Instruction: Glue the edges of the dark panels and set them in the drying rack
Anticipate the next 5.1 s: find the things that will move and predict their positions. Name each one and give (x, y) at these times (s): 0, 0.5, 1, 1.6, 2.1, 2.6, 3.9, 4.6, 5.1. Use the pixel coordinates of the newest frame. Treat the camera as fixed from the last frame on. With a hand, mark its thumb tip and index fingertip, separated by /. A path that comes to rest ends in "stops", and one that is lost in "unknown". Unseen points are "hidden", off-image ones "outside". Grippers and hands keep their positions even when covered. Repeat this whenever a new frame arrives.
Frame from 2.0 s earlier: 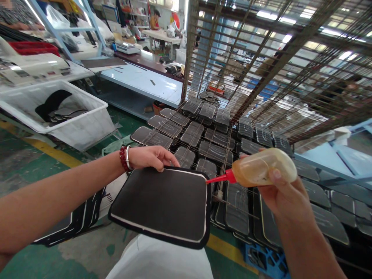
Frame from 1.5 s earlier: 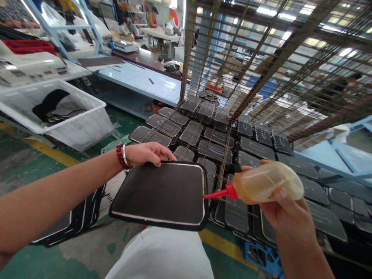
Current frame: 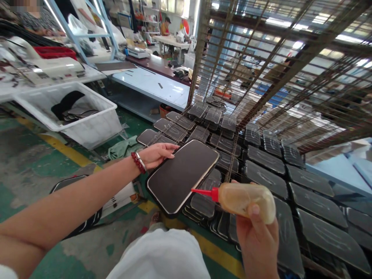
glue bottle with red nozzle: (244, 201) (244, 200) (261, 194) (241, 198) (236, 187) (213, 185) (290, 180) (281, 183) (264, 196)
dark panel with white border: (183, 176) (182, 159) (192, 152) (193, 152) (185, 144) (202, 151) (188, 179) stops
left hand: (174, 159)/(181, 148) (170, 149)/(173, 140) (175, 152)/(174, 145) (177, 153)/(174, 146) (173, 150)/(170, 145) (203, 163)/(198, 167) (176, 169)/(189, 162) (181, 169)/(192, 161) (182, 167)/(193, 159)
right hand: (253, 203)/(253, 187) (252, 204)/(253, 186) (266, 197)/(274, 187) (248, 201)/(257, 187) (251, 188)/(242, 179) (229, 183)/(220, 173) (310, 177)/(294, 168) (293, 181)/(290, 174) (274, 198)/(273, 185)

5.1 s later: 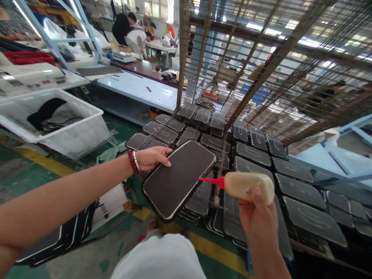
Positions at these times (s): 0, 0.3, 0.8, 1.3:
glue bottle with red nozzle: (247, 187) (241, 196) (243, 201) (242, 172)
dark panel with white border: (179, 179) (179, 175) (179, 161) (189, 170)
left hand: (170, 168)/(181, 158) (171, 164)/(181, 157) (170, 154)/(177, 147) (182, 165)/(186, 156)
right hand: (255, 186)/(255, 176) (250, 197)/(250, 181) (250, 203)/(253, 186) (251, 171)/(247, 166)

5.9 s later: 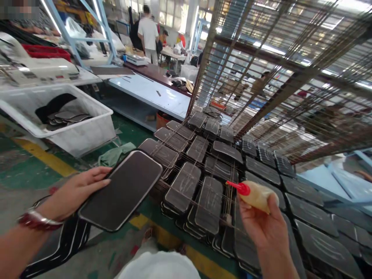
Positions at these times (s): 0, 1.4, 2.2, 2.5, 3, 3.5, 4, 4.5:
glue bottle with red nozzle: (257, 196) (302, 203) (317, 235) (315, 226) (294, 221) (272, 226) (259, 232) (281, 222)
dark panel with white border: (122, 191) (192, 225) (190, 203) (196, 198) (198, 201) (198, 199) (195, 187) (199, 175)
left hand: (126, 181)/(129, 173) (198, 191)/(203, 189) (193, 179)/(199, 176) (192, 175)/(195, 167) (192, 178)/(193, 169) (191, 176)/(193, 169) (187, 170)/(189, 164) (183, 169)/(187, 163)
right hand: (272, 193)/(261, 187) (323, 209)/(301, 182) (345, 250)/(308, 206) (336, 231)/(318, 209) (307, 222)/(300, 212) (282, 229)/(280, 213) (269, 239)/(265, 214) (290, 227)/(293, 213)

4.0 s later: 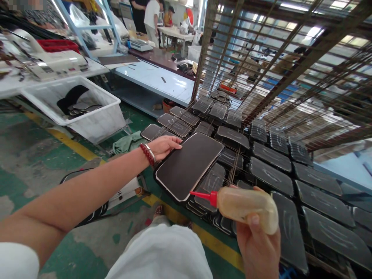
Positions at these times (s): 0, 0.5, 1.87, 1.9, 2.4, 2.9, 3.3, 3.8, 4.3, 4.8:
glue bottle with red nozzle: (245, 206) (272, 199) (242, 196) (241, 195) (225, 187) (246, 201) (242, 203) (312, 188) (302, 188) (290, 198)
dark panel with white border: (189, 165) (194, 155) (197, 150) (196, 148) (202, 158) (209, 169) (208, 175) (197, 178) stops
right hand: (253, 211)/(256, 191) (279, 203)/(287, 191) (256, 198)/(258, 187) (256, 197)/(253, 186) (241, 188)/(229, 179) (264, 195)/(244, 184) (260, 195)/(244, 182) (334, 188)/(323, 174) (320, 188)/(316, 178) (303, 199)/(302, 189)

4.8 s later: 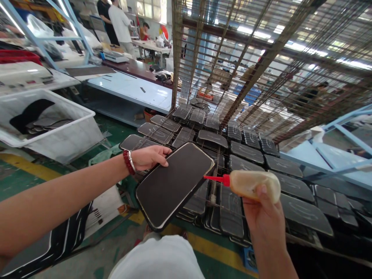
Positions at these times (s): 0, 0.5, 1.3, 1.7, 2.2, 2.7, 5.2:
glue bottle with red nozzle: (253, 185) (243, 195) (235, 199) (233, 171) (230, 182) (235, 185) hidden
dark panel with white border: (174, 184) (176, 182) (176, 163) (184, 177) (188, 181) (194, 178) hidden
dark panel with white border: (32, 253) (32, 253) (32, 253) (32, 253) (32, 253) (32, 253) (35, 234)
left hand: (169, 168)/(178, 160) (170, 165)/(178, 159) (166, 153)/(170, 149) (177, 165)/(179, 157) (182, 168)/(185, 160) (188, 167)/(190, 160) (7, 238)/outside
right hand: (261, 183)/(261, 176) (251, 197)/(251, 182) (240, 201)/(242, 188) (239, 169)/(235, 165) (237, 180)/(239, 165) (249, 182)/(243, 175) unknown

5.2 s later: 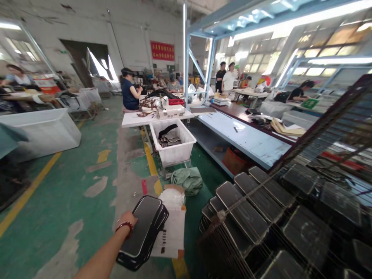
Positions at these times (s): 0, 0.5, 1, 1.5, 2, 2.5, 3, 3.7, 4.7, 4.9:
dark panel with white border: (141, 226) (141, 238) hidden hidden hidden hidden hidden hidden hidden hidden
left hand: (136, 220)/(135, 219) (136, 217)/(132, 223) outside unknown

